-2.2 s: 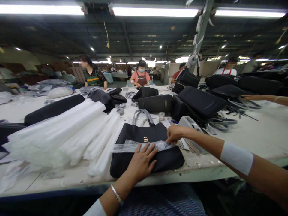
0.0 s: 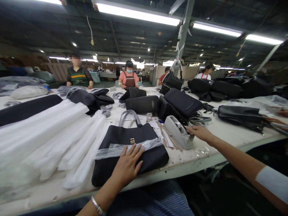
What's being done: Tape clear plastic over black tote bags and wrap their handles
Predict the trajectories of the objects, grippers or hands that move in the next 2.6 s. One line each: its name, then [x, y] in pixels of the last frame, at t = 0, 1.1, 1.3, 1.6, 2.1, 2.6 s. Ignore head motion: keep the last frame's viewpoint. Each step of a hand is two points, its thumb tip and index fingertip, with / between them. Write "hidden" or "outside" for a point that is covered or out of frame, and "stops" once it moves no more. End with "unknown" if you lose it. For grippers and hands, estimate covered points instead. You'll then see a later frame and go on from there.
piece of clear tape: hidden [195, 142] [197, 149] [158, 148] [145, 147] hidden
right hand: [186, 127]/[188, 133] [196, 143]/[197, 143] [196, 147]/[197, 148] [161, 149]/[160, 150] [145, 147]/[149, 147] [152, 144]/[159, 141]

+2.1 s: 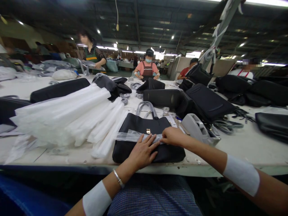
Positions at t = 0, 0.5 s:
right hand: [162, 140]/[165, 141] [169, 139]/[177, 137]

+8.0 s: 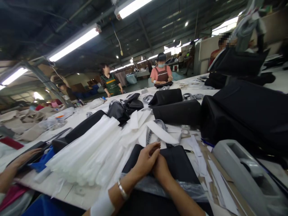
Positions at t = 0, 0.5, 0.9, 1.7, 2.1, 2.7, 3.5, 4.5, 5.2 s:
black tote bag: [160, 183] [160, 183] [160, 183] [161, 191] [163, 194] [163, 194] [160, 192] [156, 190] [156, 189]
white foam strip: [161, 133] [156, 132] [157, 128] [214, 145] [191, 147] [193, 152] [195, 163] [191, 159] [192, 160]
left hand: [158, 150]/[160, 143] [157, 176]/[163, 167] [157, 178]/[164, 172] [185, 147]/[186, 145] [181, 144]/[181, 144] [183, 142]/[181, 148] [182, 141]/[175, 149] stops
right hand: [150, 157]/[146, 155] [161, 134]/[162, 130] [161, 132]/[163, 131] [211, 153]/[209, 151] [193, 168]/[197, 171] [194, 164]/[197, 170] outside/[204, 212] [204, 214]/outside [197, 210]/[196, 213]

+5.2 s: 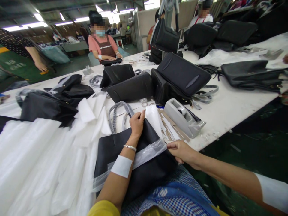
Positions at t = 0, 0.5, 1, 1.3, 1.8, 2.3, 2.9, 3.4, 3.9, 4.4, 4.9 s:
black tote bag: [134, 161] [135, 161] [135, 162] [135, 162] [135, 161] [135, 160] [138, 163] [139, 161] [144, 165] [142, 160] [138, 163]
white foam strip: [154, 123] [154, 123] [156, 127] [156, 128] [157, 128] [159, 132] [167, 139] [171, 142] [173, 147] [175, 146] [168, 142]
left hand: [144, 112]/[141, 121] [143, 112]/[142, 121] [144, 112]/[140, 122] [143, 112]/[140, 122] [142, 112]/[139, 122] [148, 113]/[147, 117] [162, 125]/[161, 126] [172, 134]/[169, 132] [169, 139]/[172, 134] [156, 140]/[158, 133] [153, 147]/[151, 132]
right hand: [164, 152]/[163, 153] [169, 152]/[165, 151] [176, 156]/[176, 156] [174, 153]/[173, 155] [174, 151]/[177, 155] [174, 153]/[170, 154] [174, 148]/[171, 151] [176, 150]/[171, 149] [174, 150]/[174, 155] [173, 136]/[168, 137] [155, 129]/[157, 132]

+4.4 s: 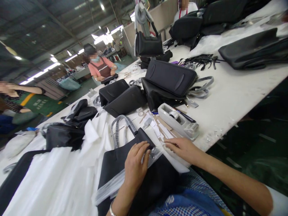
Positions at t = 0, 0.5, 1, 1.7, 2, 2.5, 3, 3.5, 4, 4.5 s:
black tote bag: [137, 175] [136, 178] [132, 180] [130, 174] [131, 171] [131, 171] [134, 178] [134, 180] [127, 184] [127, 184]
white foam strip: [170, 155] [166, 150] [160, 154] [160, 164] [160, 163] [160, 166] [159, 163] [161, 162] [151, 160] [152, 161]
left hand: [149, 152]/[150, 144] [149, 158]/[146, 143] [135, 136]/[133, 128] [119, 132]/[124, 129] [132, 131]/[135, 130] [132, 132]/[136, 133] [142, 130]/[143, 131] [157, 146]/[157, 142] [144, 179]/[140, 163] [149, 177]/[143, 161]
right hand: [165, 145]/[163, 146] [150, 139]/[153, 141] [146, 146]/[145, 143] [146, 147]/[149, 147] [144, 143]/[149, 148] [143, 147]/[147, 150] [152, 150]/[148, 144] [170, 175]/[165, 173] [160, 175]/[156, 172] [164, 187]/[162, 156]

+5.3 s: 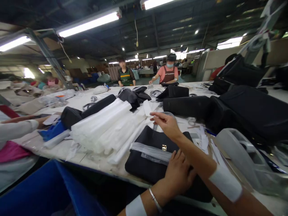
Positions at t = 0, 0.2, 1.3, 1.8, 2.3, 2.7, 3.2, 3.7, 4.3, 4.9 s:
black tote bag: [162, 161] [162, 161] [162, 161] [162, 161] [162, 161] [162, 161] [162, 139] [156, 143] [160, 148] [159, 147]
white foam strip: hidden hidden [161, 117] [129, 119] [132, 120] [139, 126] [148, 105] [138, 136] [136, 145] [133, 149]
left hand: [198, 174]/[196, 160] [163, 157]/[167, 157] [149, 134]/[151, 125] [138, 130]/[137, 130] [136, 134]/[136, 132] [137, 133]/[138, 130] [141, 141]/[143, 139] [129, 147]/[131, 143] [135, 159]/[133, 156] [124, 160]/[129, 159]
right hand: [156, 119]/[152, 116] [162, 119]/[159, 120] [154, 122]/[151, 124] [147, 133]/[150, 126] [149, 131]/[146, 127] [143, 122]/[138, 125] [146, 117]/[142, 122] [140, 134]/[140, 139] [134, 147]/[138, 148] [137, 143]/[137, 143]

